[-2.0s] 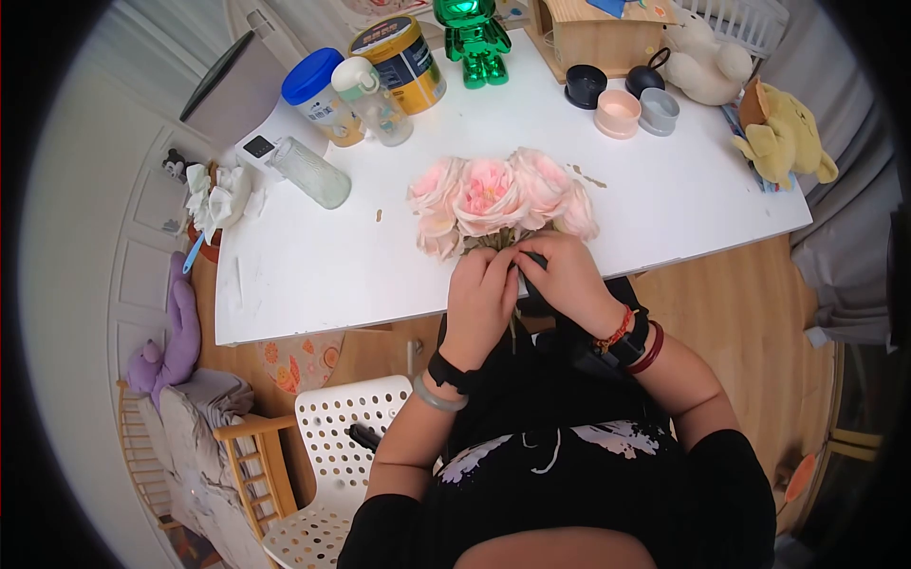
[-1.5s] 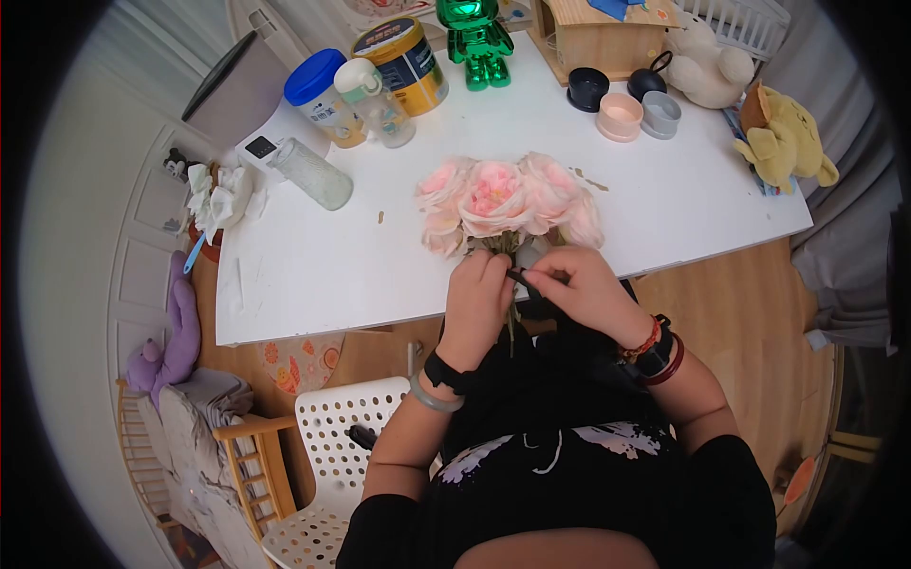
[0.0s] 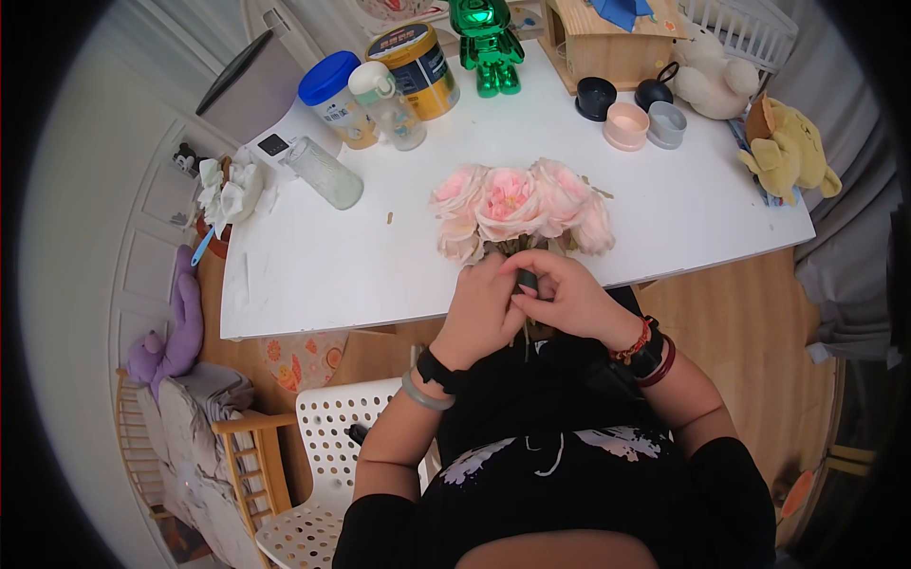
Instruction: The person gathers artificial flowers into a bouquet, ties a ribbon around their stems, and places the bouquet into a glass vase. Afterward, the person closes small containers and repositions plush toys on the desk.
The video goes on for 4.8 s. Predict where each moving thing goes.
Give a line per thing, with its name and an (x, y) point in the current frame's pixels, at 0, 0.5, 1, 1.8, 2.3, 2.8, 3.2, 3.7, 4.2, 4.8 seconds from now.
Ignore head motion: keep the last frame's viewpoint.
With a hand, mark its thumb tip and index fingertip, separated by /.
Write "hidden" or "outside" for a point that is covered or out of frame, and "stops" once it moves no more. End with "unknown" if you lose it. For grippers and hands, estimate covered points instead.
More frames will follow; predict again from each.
dark green ribbon: (527, 280) (523, 284) (545, 291) (482, 290) (456, 295) (464, 284) (467, 280) (472, 284) (471, 273) (470, 268)
left hand: (522, 298)/(519, 280) (523, 293)/(518, 274) (513, 280)/(513, 268) (525, 285)/(526, 275) (519, 276)/(514, 274) (516, 274)/(515, 276) (516, 274)/(516, 275) (520, 275)/(522, 273) (517, 271)/(517, 274) (517, 265)/(514, 272)
right hand: (518, 299)/(506, 272) (521, 305)/(502, 281) (601, 318)/(603, 297) (495, 316)/(462, 275) (466, 387)/(413, 384) (526, 304)/(536, 285) (524, 301)/(536, 291) (537, 278)/(534, 258) (529, 272)/(536, 264) (530, 266)/(533, 256)

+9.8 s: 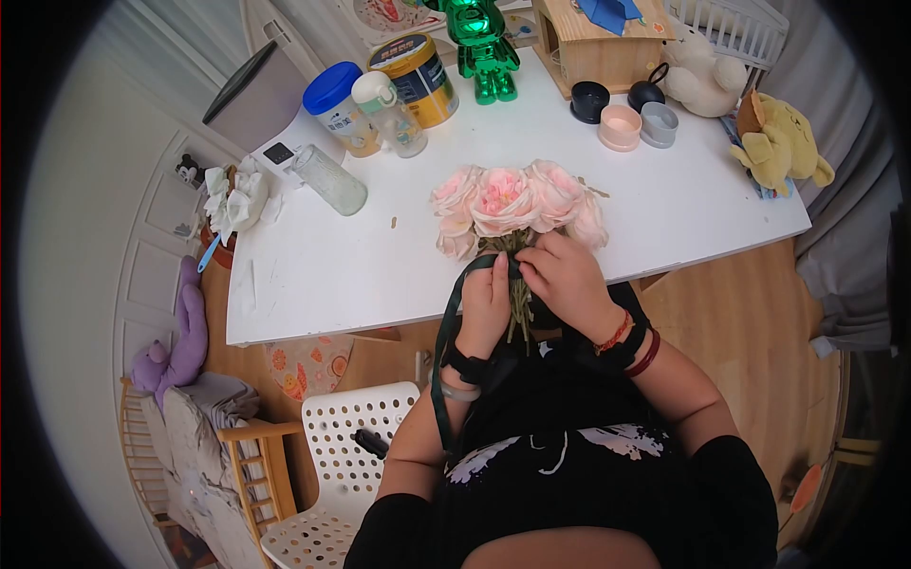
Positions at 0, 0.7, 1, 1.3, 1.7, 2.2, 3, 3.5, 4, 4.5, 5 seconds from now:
dark green ribbon: (480, 262) (476, 270) (477, 262) (477, 257) (476, 251) (509, 266) (509, 264) (515, 263) stops
left hand: (502, 255)/(507, 264) (502, 261)/(505, 263) (502, 255)/(503, 260) (501, 252)/(501, 265) (502, 250)/(492, 275) (501, 246)/(489, 274) (501, 248)/(491, 281) (510, 254)/(510, 282) (507, 254)/(515, 275) stops
right hand: (527, 269)/(526, 257) (516, 281)/(519, 266) (517, 274)/(520, 268) (518, 270)/(521, 265) (518, 270)/(523, 261) (522, 288)/(525, 277) (519, 278)/(520, 278) (520, 278)/(527, 273) stops

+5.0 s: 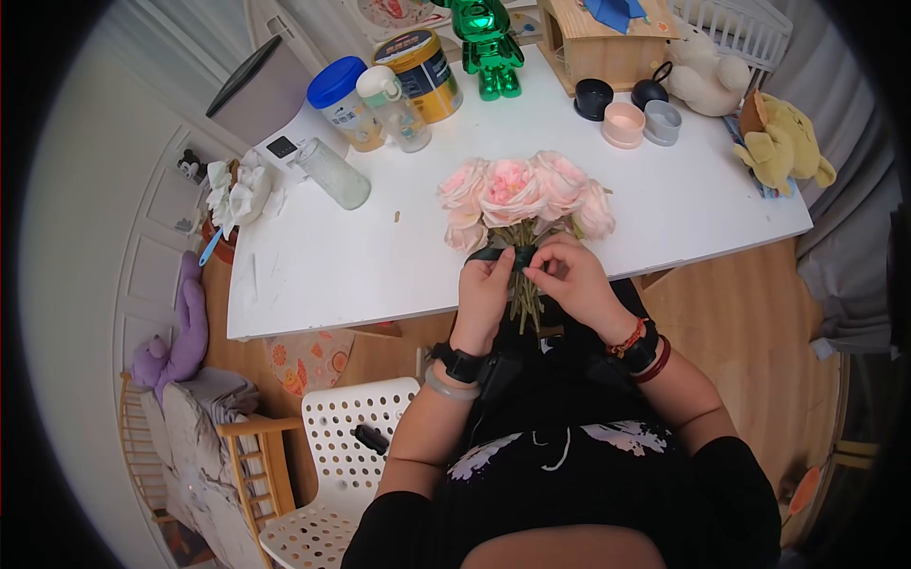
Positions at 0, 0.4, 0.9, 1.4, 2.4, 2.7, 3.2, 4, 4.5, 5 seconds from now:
left hand: (510, 245)/(524, 266) (511, 249)/(522, 261) (510, 252)/(523, 258) (515, 247)/(530, 255) (508, 245)/(524, 250) (505, 246)/(519, 253) (506, 246)/(519, 252) stops
right hand: (530, 271)/(537, 270) (530, 278)/(537, 272) (536, 287)/(541, 269) (538, 279)/(548, 269) (550, 284)/(546, 278) (565, 298)/(555, 291) (598, 321)/(600, 324) (530, 274)/(548, 272) stops

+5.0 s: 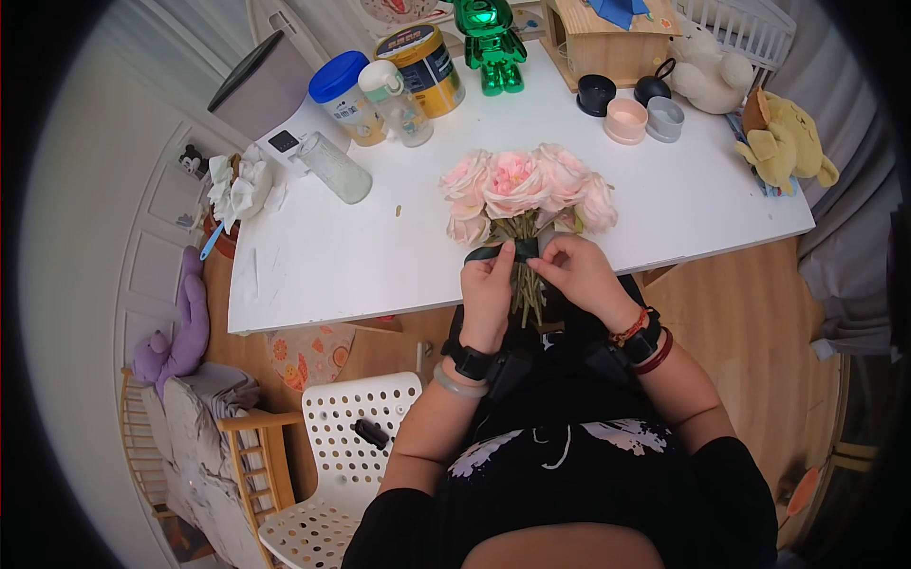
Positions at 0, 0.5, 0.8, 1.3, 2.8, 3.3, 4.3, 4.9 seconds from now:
dark green ribbon: (525, 250) (518, 249) (519, 248) (520, 251) (522, 251) (505, 251) (517, 252) (519, 251)
left hand: (509, 242)/(518, 241) (494, 237)/(503, 257) (494, 236)/(503, 261) (489, 243)/(502, 237) (483, 242)/(500, 238) (470, 278)/(491, 278) (507, 288)/(504, 287) (521, 265)/(516, 253)
right hand: (532, 267)/(550, 266) (551, 264)/(566, 267) (560, 265)/(576, 269) (559, 269)/(558, 261) (542, 248)/(532, 246) (522, 250)/(522, 240) (529, 246)/(525, 238) (533, 253)/(522, 240)

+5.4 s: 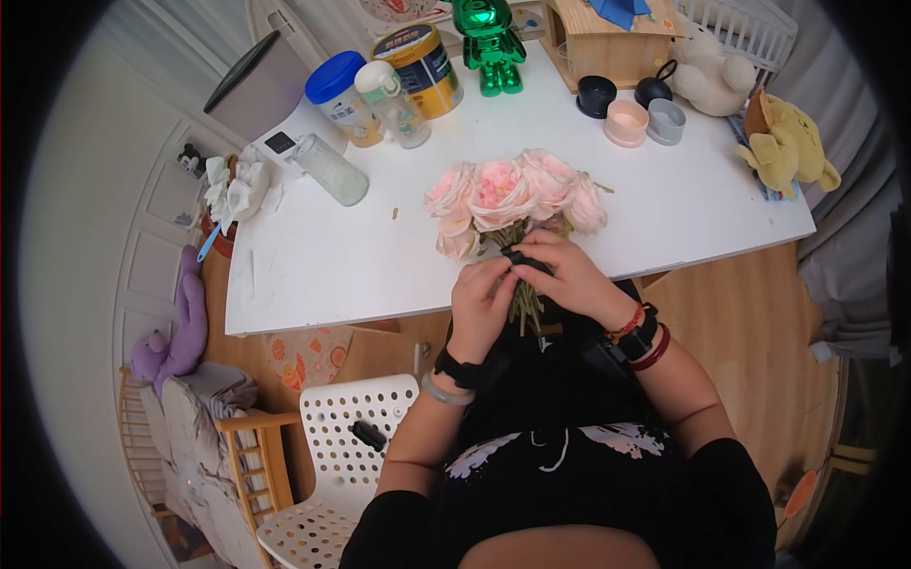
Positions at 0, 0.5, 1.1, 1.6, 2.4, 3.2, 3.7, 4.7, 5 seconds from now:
left hand: (514, 275)/(511, 258) (512, 269)/(484, 253) (511, 272)/(502, 262) (503, 264)/(504, 243) (503, 261)/(504, 248) (497, 255)/(494, 252) (514, 264)/(503, 255) (501, 255)/(496, 249) (495, 255)/(488, 242)
right hand: (520, 274)/(511, 254) (516, 267)/(516, 257) (515, 256)/(523, 256) (516, 258)/(517, 254) (515, 257)/(516, 253) (516, 247)/(520, 242) (516, 245)/(526, 245) (519, 243)/(526, 238) (519, 245)/(526, 236)

